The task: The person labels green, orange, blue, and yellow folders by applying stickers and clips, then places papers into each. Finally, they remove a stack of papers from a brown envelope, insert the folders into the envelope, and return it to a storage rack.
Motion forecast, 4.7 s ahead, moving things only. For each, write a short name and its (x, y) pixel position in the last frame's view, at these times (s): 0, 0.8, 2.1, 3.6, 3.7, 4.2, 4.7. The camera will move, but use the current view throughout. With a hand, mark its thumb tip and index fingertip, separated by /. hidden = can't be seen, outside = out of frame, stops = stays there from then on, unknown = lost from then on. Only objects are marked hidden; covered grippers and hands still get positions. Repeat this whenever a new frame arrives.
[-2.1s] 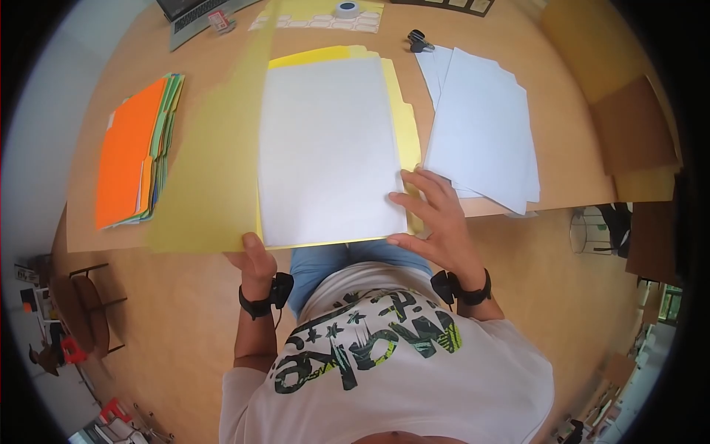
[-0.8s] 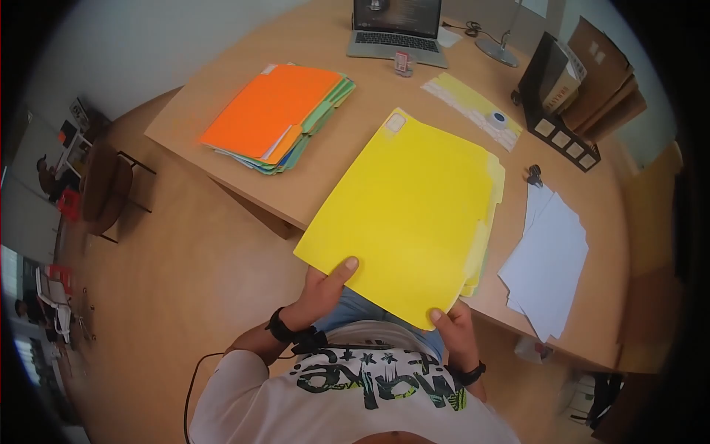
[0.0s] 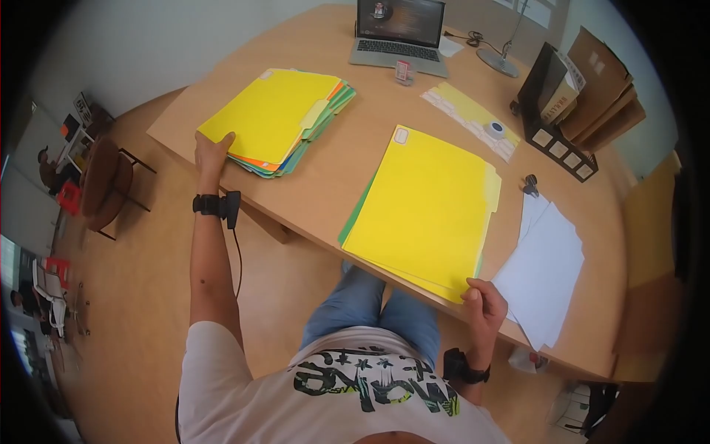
yellow folder: (424, 211) (424, 211) (426, 208) (370, 181) stops
white paper sheet: (539, 273) (539, 273) (543, 271) (431, 212) (433, 213) (436, 218) (436, 218)
black binder clip: (530, 184) (530, 184) (530, 184) (530, 184) (530, 184) (530, 184) (537, 164)
left hand: (231, 134)/(206, 129) (425, 282)/(435, 246) (410, 256)/(424, 239) (359, 218)/(362, 212) (358, 219)/(359, 211) (357, 225)/(358, 210) (355, 224)/(359, 213)
right hand: (472, 290)/(469, 283) (509, 304)/(531, 288) (524, 319)/(529, 301) (403, 280)/(411, 252) (405, 284)/(416, 253) (539, 202)/(547, 186) (534, 173)/(533, 173)

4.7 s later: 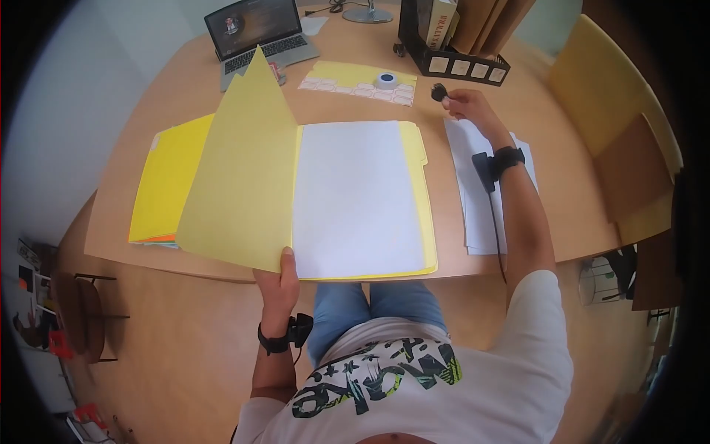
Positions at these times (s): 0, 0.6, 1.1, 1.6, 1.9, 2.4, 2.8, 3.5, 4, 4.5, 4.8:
yellow folder: (286, 193) (292, 192) (291, 192) (295, 193) (297, 194) (359, 196) (359, 195) (363, 196) (364, 204) stops
black binder clip: (440, 93) (328, 111) (327, 115) (448, 108) stops
left hand: (285, 251)/(283, 238) (284, 252)/(279, 235) (282, 252)/(279, 233) (285, 252)/(281, 234) (287, 252)/(286, 233) (306, 263)/(314, 231) (309, 267)/(315, 234) (311, 268)/(316, 237) (308, 268)/(319, 239) (323, 274)/(320, 241) (332, 284)/(328, 251)
right hand: (442, 104)/(441, 103) (337, 108)/(335, 107) (338, 109)/(336, 109) (456, 111)/(453, 106) (457, 109)/(456, 96) (375, 93)/(347, 83) (368, 92)/(344, 90) (350, 90)/(323, 85) (346, 148)/(311, 144) (346, 151)/(328, 139) (445, 229)/(446, 248)

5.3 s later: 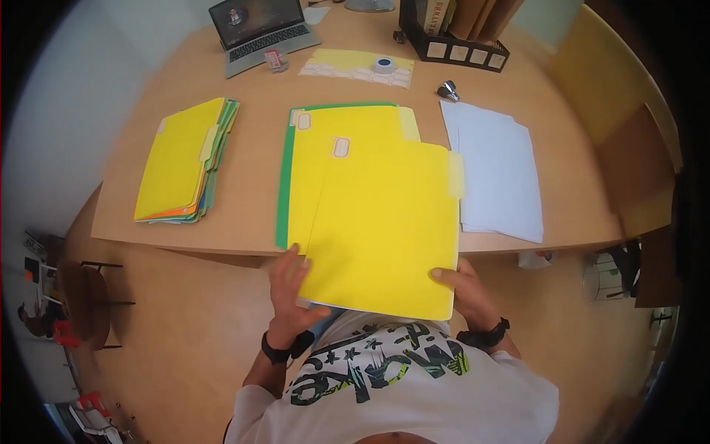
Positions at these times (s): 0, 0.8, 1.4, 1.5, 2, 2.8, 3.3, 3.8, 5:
yellow folder: (383, 228) (153, 157) (172, 150) stops
yellow folder: (349, 122) (349, 122) (349, 122) (349, 122) (349, 122) (369, 175) (321, 176) (304, 174) (290, 168)
white paper sheet: (499, 172) (499, 172) (499, 172) (499, 172) (499, 172) (498, 169) (535, 154) (373, 174) (360, 170)
left hand: (329, 298)/(304, 263) (124, 205)/(122, 200) (247, 224)/(222, 198) (331, 252)/(323, 214) (359, 258)/(355, 225) (340, 246)/(350, 218) (272, 230)/(280, 213) (274, 227)/(276, 212) (283, 227)/(284, 209)
right hand: (435, 271)/(422, 259) (366, 247)/(357, 230) (388, 243)/(381, 229) (418, 230)/(416, 210) (488, 232)/(502, 203) (497, 222)/(496, 201) (526, 207)/(532, 187) (373, 252)/(355, 224) (371, 262)/(354, 210)

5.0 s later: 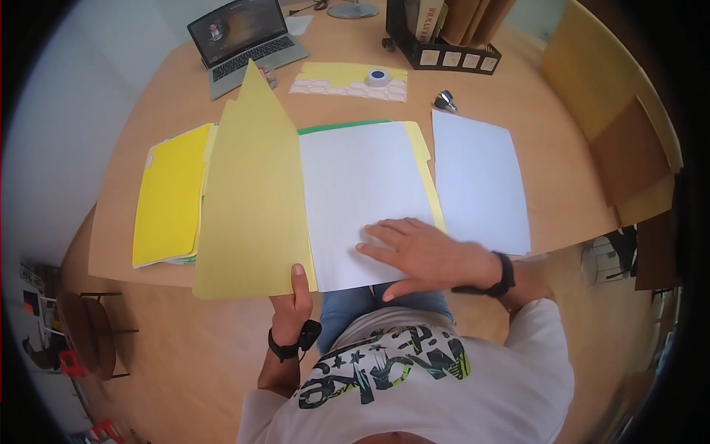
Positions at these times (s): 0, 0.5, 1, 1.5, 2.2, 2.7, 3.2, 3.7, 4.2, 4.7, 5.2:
yellow folder: (297, 209) (296, 207) (295, 199) (295, 201) (296, 201) (298, 200) (296, 204) (369, 203) (370, 208) (373, 207) (385, 233)
white paper sheet: (368, 202) (369, 201) (369, 201) (369, 201) (369, 201) (369, 201) (369, 201) (369, 201) (369, 201) (392, 282) (311, 271)
black binder clip: (445, 101) (444, 100) (379, 89) (312, 120) (435, 101) stops
left hand: (295, 267)/(294, 247) (294, 267)/(296, 250) (291, 269)/(293, 252) (291, 270)/(292, 254) (291, 269)/(289, 250) (291, 269)/(289, 250) (296, 269)/(297, 255) (332, 274)/(338, 240) (334, 275)/(339, 241) (331, 275)/(335, 242) (329, 305)/(336, 278)
right hand: (388, 295)/(366, 245) (447, 108)/(452, 96) (387, 94)/(388, 94) (320, 119)/(321, 121) (444, 109)/(436, 97) (371, 101)/(355, 94) (368, 98)/(355, 95) (382, 95)/(366, 86) (347, 150)/(319, 147) (429, 182)/(420, 199) (452, 280)/(428, 288)

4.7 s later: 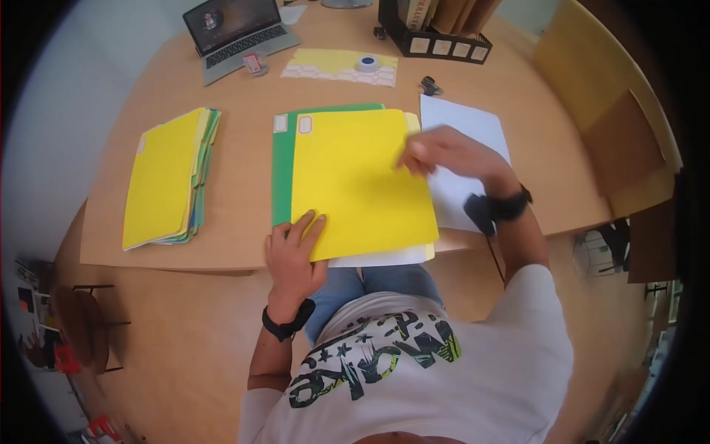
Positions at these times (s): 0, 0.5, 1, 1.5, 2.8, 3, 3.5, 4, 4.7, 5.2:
yellow folder: (361, 183) (372, 209) (354, 222) (154, 156) (158, 175) stops
green folder: (283, 169) (283, 169) (283, 169) (283, 169) (340, 179) (340, 180) (337, 181) (284, 184) (273, 178) (273, 181)
white paper sheet: (379, 258) (299, 245) (225, 232) (170, 220) hidden hidden hidden hidden hidden hidden
white paper sheet: (466, 144) (466, 144) (466, 144) (466, 144) (466, 144) (466, 144) (481, 176) (463, 129) (341, 177) (345, 176)
left hand: (318, 251)/(322, 217) (315, 281)/(323, 253) (296, 293)/(287, 275) (128, 239)/(122, 226) (344, 246)/(338, 221) (334, 241)/(339, 219) (301, 229)/(303, 217) (237, 242)/(246, 221) (257, 225)/(259, 211) (269, 229)/(266, 215)
right hand: (414, 152)/(407, 172) (441, 258)/(417, 267) (417, 266)/(404, 261) (402, 258)/(383, 243) (462, 219)/(474, 193) (462, 233)/(476, 195) (474, 247)/(473, 221) (445, 211)/(445, 194) (317, 253)/(314, 229) (321, 262)/(317, 226)

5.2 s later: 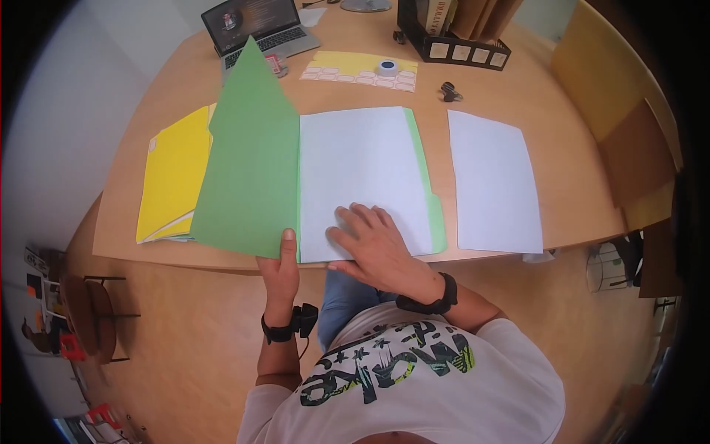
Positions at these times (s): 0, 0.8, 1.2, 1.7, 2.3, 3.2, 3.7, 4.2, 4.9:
black binder clip: (449, 92) (449, 92) (449, 92) (449, 92) (449, 92) (350, 86) (321, 101) (415, 92) hidden
right hand: (337, 266)/(334, 229) (383, 90)/(369, 81) (377, 90)/(372, 83) (378, 92)/(368, 82) (384, 92)/(374, 83) (356, 94)/(357, 89) (331, 103)/(333, 98) (421, 103)/(414, 89) (377, 88)/(374, 87)

